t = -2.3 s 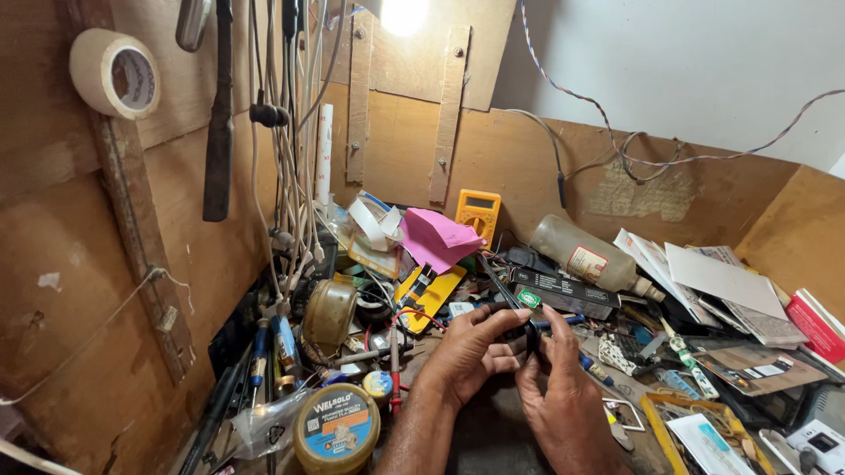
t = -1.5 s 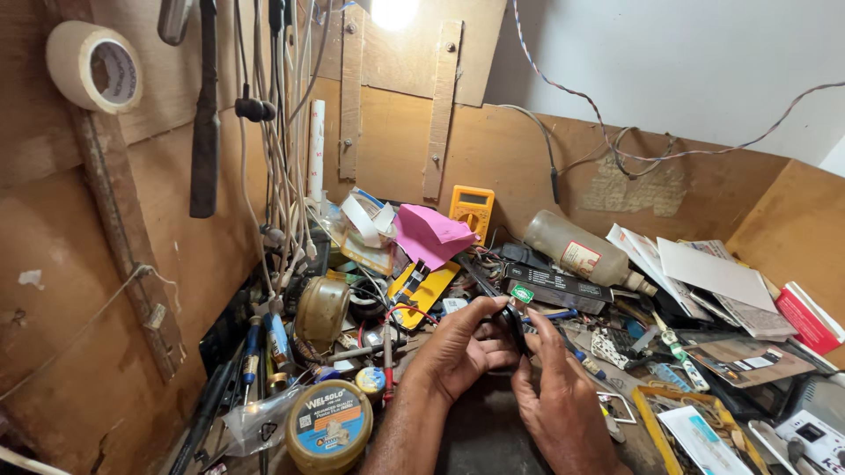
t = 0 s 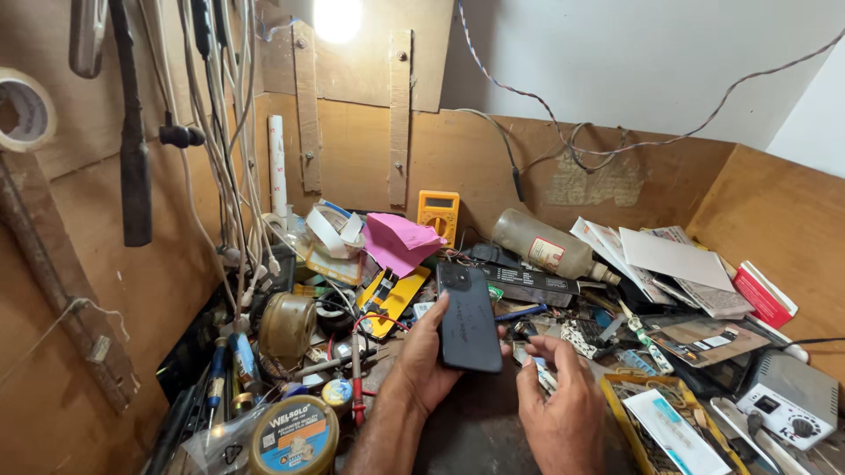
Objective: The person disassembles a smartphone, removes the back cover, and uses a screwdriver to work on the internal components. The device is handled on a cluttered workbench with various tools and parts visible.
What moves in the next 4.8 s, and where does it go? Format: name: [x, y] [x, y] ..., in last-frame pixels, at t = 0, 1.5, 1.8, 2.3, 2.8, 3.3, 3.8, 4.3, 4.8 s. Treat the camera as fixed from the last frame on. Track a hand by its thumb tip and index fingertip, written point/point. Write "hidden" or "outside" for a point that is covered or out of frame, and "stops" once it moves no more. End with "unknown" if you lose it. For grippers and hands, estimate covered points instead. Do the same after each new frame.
dark smartphone: [467, 318] [435, 316] [433, 314] [438, 314] [438, 312] [433, 312] [445, 319] stops
thin metal pry tool: [541, 369] [501, 346] [478, 348] [471, 345] [472, 345] [465, 347] [488, 340] [483, 356] [482, 358]
left hand: [443, 292]/[484, 300] [409, 279]/[446, 298] [408, 279]/[449, 297] [419, 279]/[449, 294] [423, 278]/[449, 292] [420, 278]/[450, 294] [427, 278]/[453, 297] [426, 280]/[457, 297] [428, 277]/[461, 293]
right hand: [528, 366]/[540, 345] [496, 353]/[497, 334] [467, 351]/[467, 330] [460, 347]/[459, 327] [459, 351]/[456, 332] [453, 351]/[454, 333] [482, 348]/[487, 331] [468, 351]/[470, 331] [466, 354]/[466, 335]

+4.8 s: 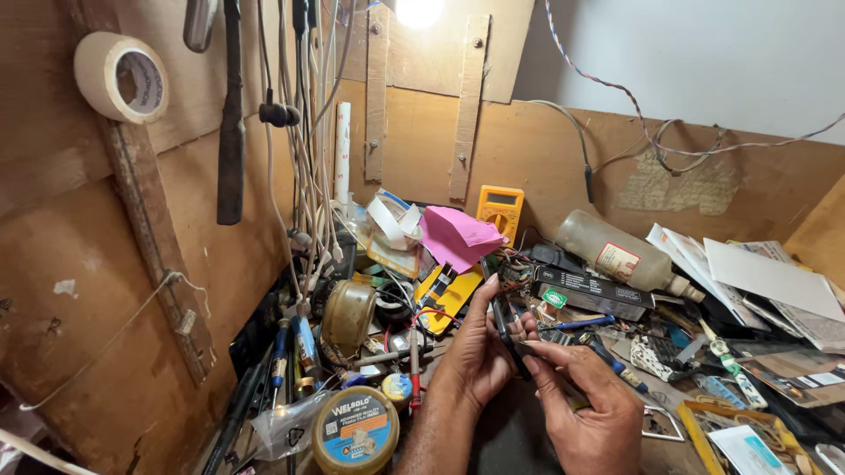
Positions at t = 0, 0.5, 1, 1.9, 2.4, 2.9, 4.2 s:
dark smartphone: [506, 322] [506, 325] [500, 310] [494, 308] [494, 311] [497, 309] [496, 302]
thin metal pry tool: [549, 368] [539, 363] [543, 364] [551, 366] [553, 377] [555, 384] [560, 383]
left hand: [489, 276]/[523, 295] [495, 278]/[518, 296] [495, 279]/[506, 301] [485, 280]/[496, 284] [483, 280]/[500, 287] [490, 284]/[499, 288] [497, 290]/[498, 272]
right hand: [531, 361]/[534, 341] [524, 362]/[528, 346] [538, 387]/[531, 353] [541, 363]/[540, 350] [532, 367]/[535, 352] [532, 370]/[536, 356] [541, 366]/[545, 356]

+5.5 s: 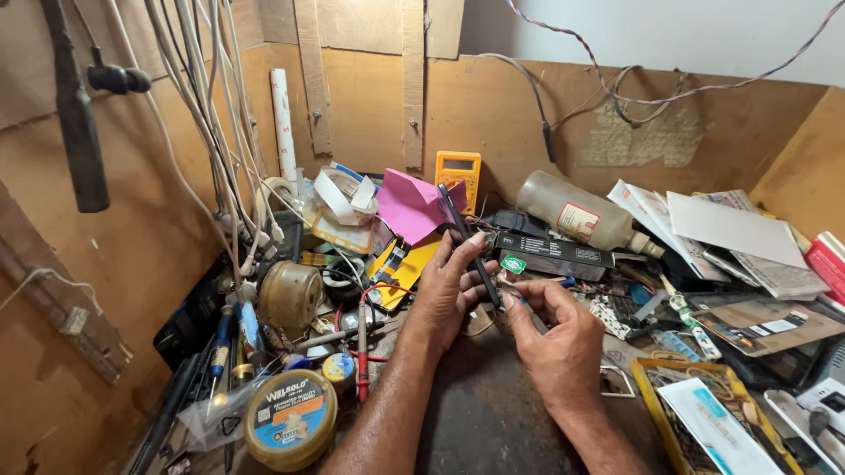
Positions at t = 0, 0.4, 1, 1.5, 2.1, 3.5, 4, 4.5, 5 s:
dark smartphone: [471, 248] [470, 249] [463, 249] [455, 260] [447, 267] [453, 267] [451, 270] [463, 285] [473, 288]
thin metal pry tool: [527, 309] [527, 314] [524, 317] [505, 322] [510, 318] [510, 332] [510, 334] [515, 318] [508, 321]
left hand: [474, 240]/[476, 231] [474, 243]/[475, 231] [467, 245]/[470, 231] [421, 235]/[465, 229] [402, 246]/[466, 256] [421, 243]/[474, 261] [416, 245]/[471, 259] [413, 239]/[480, 254] [440, 247]/[493, 266]
right hand: [509, 297]/[513, 287] [508, 300]/[513, 289] [503, 306]/[508, 294] [484, 316]/[486, 301] [490, 313]/[492, 304] [488, 322]/[494, 303] [487, 326]/[492, 306] [496, 310]/[496, 294] [485, 314]/[483, 296]

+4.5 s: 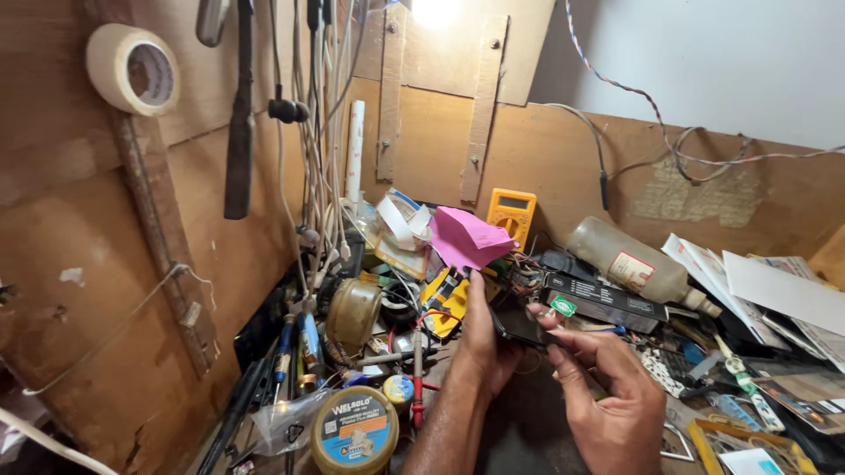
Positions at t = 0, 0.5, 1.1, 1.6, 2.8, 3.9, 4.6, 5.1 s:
dark smartphone: [512, 321] [519, 325] [520, 328] [520, 327] [527, 333] [529, 330] [531, 336] [522, 321]
thin metal pry tool: [576, 362] [570, 363] [570, 365] [567, 367] [599, 346] [577, 357] [567, 363] [570, 363]
left hand: [467, 270]/[532, 292] [490, 281]/[540, 305] [495, 279]/[549, 304] [495, 280]/[546, 302] [500, 285]/[537, 295] [501, 279]/[534, 290] [505, 280]/[535, 290] [506, 284]/[528, 288]
right hand: [556, 350]/[557, 334] [545, 353]/[546, 335] [547, 354]/[545, 334] [547, 356]/[546, 336] [593, 337]/[598, 327] [555, 352]/[552, 328] [550, 352]/[551, 334] [551, 356]/[552, 340]

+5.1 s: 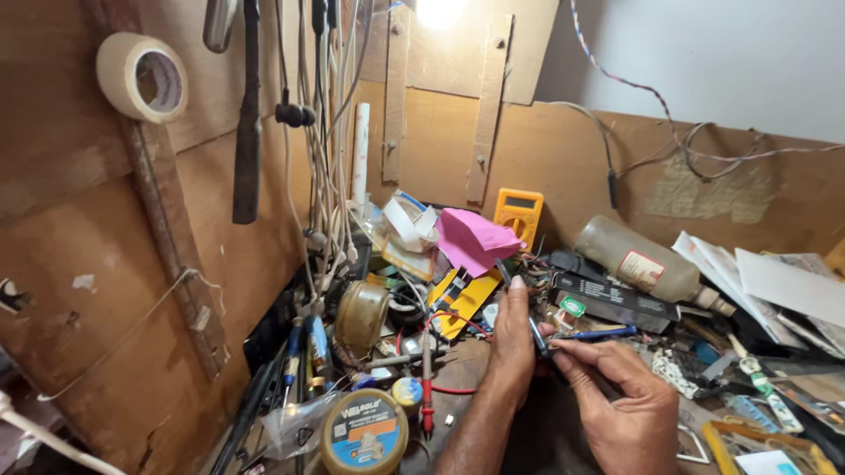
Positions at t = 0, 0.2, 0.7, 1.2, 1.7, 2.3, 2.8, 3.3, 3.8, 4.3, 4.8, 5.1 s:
dark smartphone: [531, 322] [533, 324] [524, 303] [527, 302] [534, 303] [527, 305] [533, 315] [533, 315] [536, 315] [541, 319] stops
left hand: [514, 284]/[536, 288] [513, 283]/[530, 283] [513, 278]/[493, 258] [513, 287]/[501, 267] [519, 274]/[507, 265] [523, 280]/[497, 251] [524, 289]/[493, 254] [525, 292]/[493, 254] [526, 291]/[494, 255] [524, 282]/[509, 257] [516, 279]/[504, 260] [517, 280]/[509, 265]
right hand: [561, 357]/[562, 340] [561, 361]/[563, 340] [558, 363]/[558, 342] [559, 367]/[558, 354] [563, 364]/[561, 350] [570, 364]/[568, 350] [571, 362]/[573, 361] [570, 362]/[577, 356] [572, 359]/[580, 355] [579, 367]/[581, 363] [570, 362]/[578, 352] [578, 359]/[581, 358]

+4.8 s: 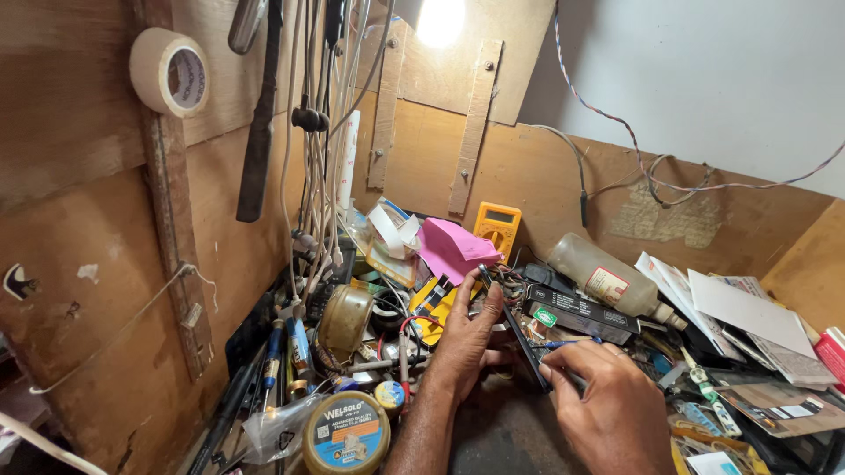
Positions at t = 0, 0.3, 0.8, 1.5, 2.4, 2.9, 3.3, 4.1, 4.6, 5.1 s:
thin metal pry tool: [557, 371] [562, 368] [551, 352] [547, 347] [542, 342] [550, 349] [539, 339] [535, 343] [537, 343] [532, 337]
left hand: [496, 289]/[483, 270] [497, 291]/[488, 276] [500, 292]/[493, 271] [502, 292]/[497, 270] [501, 297]/[495, 272] [500, 294]/[482, 274] [489, 290]/[487, 276] [489, 289]/[486, 275] [490, 288]/[483, 276] [477, 283]/[497, 284]
right hand: [545, 370]/[552, 360] [549, 367]/[552, 367] [551, 353]/[555, 352] [541, 348]/[545, 346] [533, 345]/[532, 341] [535, 343]/[538, 331] [531, 341]/[529, 340] [526, 343]/[525, 334] [527, 344]/[530, 334] [529, 339]/[529, 344]

